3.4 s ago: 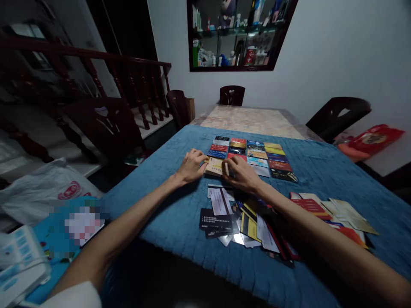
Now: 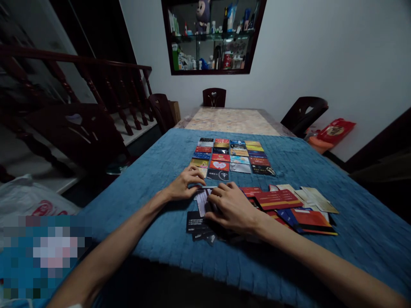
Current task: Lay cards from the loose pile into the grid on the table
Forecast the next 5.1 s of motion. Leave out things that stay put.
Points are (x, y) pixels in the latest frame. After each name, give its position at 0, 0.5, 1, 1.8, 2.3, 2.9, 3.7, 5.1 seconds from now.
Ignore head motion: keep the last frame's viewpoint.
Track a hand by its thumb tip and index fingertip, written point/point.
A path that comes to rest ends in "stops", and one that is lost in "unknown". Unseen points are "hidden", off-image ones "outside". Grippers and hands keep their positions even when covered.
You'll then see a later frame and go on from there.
lavender card with magnetic stripe: (204, 204) (202, 207) (201, 207) (200, 207) (199, 209) (201, 209) (213, 187) (213, 176)
left hand: (199, 186)/(207, 188) (199, 195)/(211, 200) (197, 194)/(210, 200) (197, 193)/(208, 201) (197, 192)/(210, 195) (198, 191)/(208, 195) (208, 186)/(209, 187) (202, 181)/(206, 165)
right hand: (204, 215)/(210, 205) (206, 222)/(206, 210) (207, 217)/(206, 213) (202, 222)/(195, 210) (199, 235)/(203, 224) (202, 218)/(208, 221) (217, 181)/(214, 182) (223, 176)/(216, 170)

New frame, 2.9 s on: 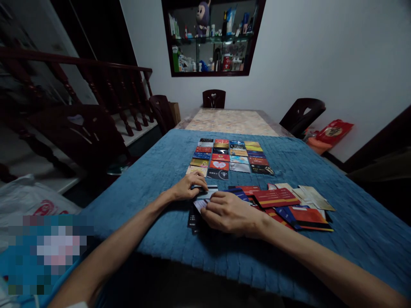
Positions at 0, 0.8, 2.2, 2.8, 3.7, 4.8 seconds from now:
lavender card with magnetic stripe: (201, 206) (213, 186) (213, 175) (214, 174) (208, 158) (205, 141)
left hand: (198, 189)/(208, 194) (208, 185)/(209, 186) (202, 180)/(206, 165) (202, 179)/(208, 167) (199, 166)/(202, 152) (199, 145)/(201, 142)
right hand: (203, 215)/(208, 218) (217, 179)/(214, 181) (223, 175)/(216, 170) (221, 179)/(214, 169) (218, 164)/(211, 150) (212, 145)/(210, 143)

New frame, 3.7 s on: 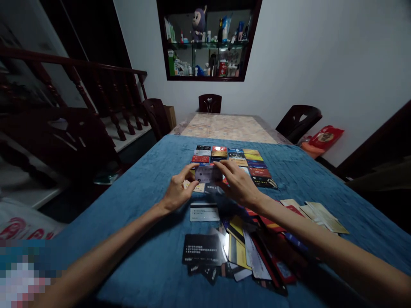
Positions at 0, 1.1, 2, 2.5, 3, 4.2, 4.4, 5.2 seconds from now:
lavender card with magnetic stripe: (207, 175) (202, 149) (201, 152) (202, 152) (202, 152) (205, 153) stops
left hand: (196, 182)/(199, 165) (196, 154)/(198, 150) (196, 155)/(198, 154) (196, 155)/(200, 153) (196, 154)/(200, 152) (201, 179)/(204, 182) (204, 189)/(208, 193) (232, 230)/(239, 227)
right hand: (217, 180)/(210, 164) (210, 154)/(208, 151) (212, 155)/(207, 153) (212, 156)/(209, 155) (213, 157)/(210, 155) (214, 183)/(214, 185) (212, 197)/(211, 199) (244, 215)/(241, 216)

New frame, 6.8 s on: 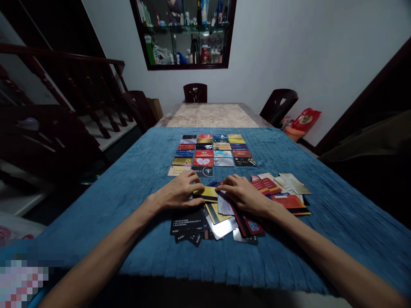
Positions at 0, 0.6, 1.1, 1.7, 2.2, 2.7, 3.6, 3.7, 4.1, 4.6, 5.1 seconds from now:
gold card with black stripe: (205, 194) (213, 192) (212, 186) (210, 183) (211, 180) (219, 167) (228, 166) (228, 168) (230, 169) (230, 170) (235, 169)
left hand: (204, 200)/(203, 194) (205, 197)/(210, 196) (202, 182)/(205, 185) (199, 187)/(208, 180) (199, 183)/(208, 175) (207, 169)/(213, 158) (219, 174)/(219, 170) (219, 175)/(220, 172) (218, 176)/(220, 173) (219, 175)/(221, 174) (220, 171)/(222, 171)
right hand: (226, 193)/(215, 191) (220, 190)/(214, 185) (222, 185)/(217, 183) (223, 184)/(213, 176) (221, 185)/(215, 173) (229, 173)/(221, 157) (232, 174)/(230, 169) (232, 175)/(230, 170) (232, 176)/(231, 171) (230, 176)/(231, 171) (244, 166)/(241, 165)

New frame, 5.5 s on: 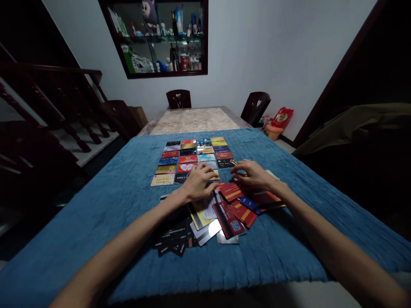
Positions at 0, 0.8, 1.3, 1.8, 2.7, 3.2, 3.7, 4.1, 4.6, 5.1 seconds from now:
dark red card with gold lettering: (230, 192) (232, 194) (232, 192) (228, 185) (222, 178) (218, 176) (212, 173) (201, 168) (181, 155) (171, 150)
left hand: (218, 184)/(219, 180) (230, 204)/(229, 197) (221, 192)/(226, 193) (215, 184)/(221, 186) (209, 176)/(217, 174) (205, 174)/(214, 172) (201, 175)/(206, 165) (191, 176)/(196, 160) (171, 161)/(176, 150) (166, 156)/(168, 148)
right hand: (233, 175)/(231, 176) (234, 188)/(232, 187) (236, 196)/(232, 189) (236, 186)/(235, 188) (233, 182)/(223, 170) (230, 181)/(221, 169) (225, 178)/(220, 165) (210, 174)/(206, 160) (188, 160)/(186, 148) (179, 154)/(177, 147)

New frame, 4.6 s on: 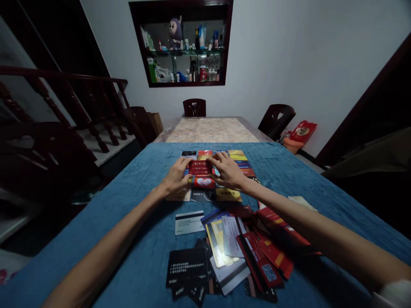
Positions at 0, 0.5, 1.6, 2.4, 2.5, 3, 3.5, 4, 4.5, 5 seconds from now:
dark red card with gold lettering: (200, 169) (188, 160) (186, 164) stops
left hand: (189, 174)/(195, 162) (182, 166)/(185, 158) (179, 169)/(184, 167) (183, 168)/(185, 168) (181, 168)/(185, 167) (181, 168)/(184, 167) (180, 167)/(184, 167) (175, 159)/(180, 158) (197, 162)/(203, 161) (233, 217)/(242, 214)
right hand: (208, 174)/(206, 161) (196, 165)/(194, 157) (193, 168)/(193, 165) (195, 168)/(195, 167) (195, 168)/(195, 166) (193, 168)/(195, 166) (193, 167)/(195, 166) (208, 167)/(208, 169) (231, 182)/(231, 184) (246, 197)/(242, 198)

